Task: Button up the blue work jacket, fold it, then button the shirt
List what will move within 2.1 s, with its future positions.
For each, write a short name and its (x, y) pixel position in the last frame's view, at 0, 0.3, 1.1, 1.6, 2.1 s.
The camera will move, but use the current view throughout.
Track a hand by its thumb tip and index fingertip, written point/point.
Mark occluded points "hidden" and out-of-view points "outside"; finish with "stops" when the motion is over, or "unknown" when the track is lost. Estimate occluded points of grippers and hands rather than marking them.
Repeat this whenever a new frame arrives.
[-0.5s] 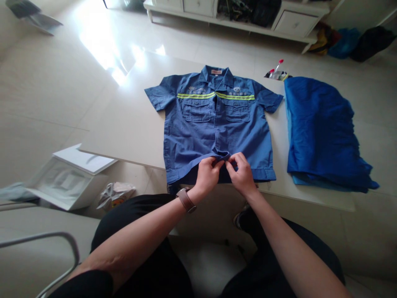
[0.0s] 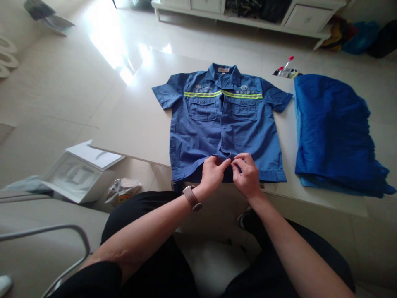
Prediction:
left hand: (233, 157)/(226, 166) (232, 157)/(228, 162) (230, 166)/(228, 158) (217, 161)/(216, 164) (215, 169)/(225, 159)
right hand: (234, 163)/(231, 167) (234, 160)/(233, 164) (232, 162)/(235, 166) (223, 165)/(229, 165) (235, 166)/(229, 153)

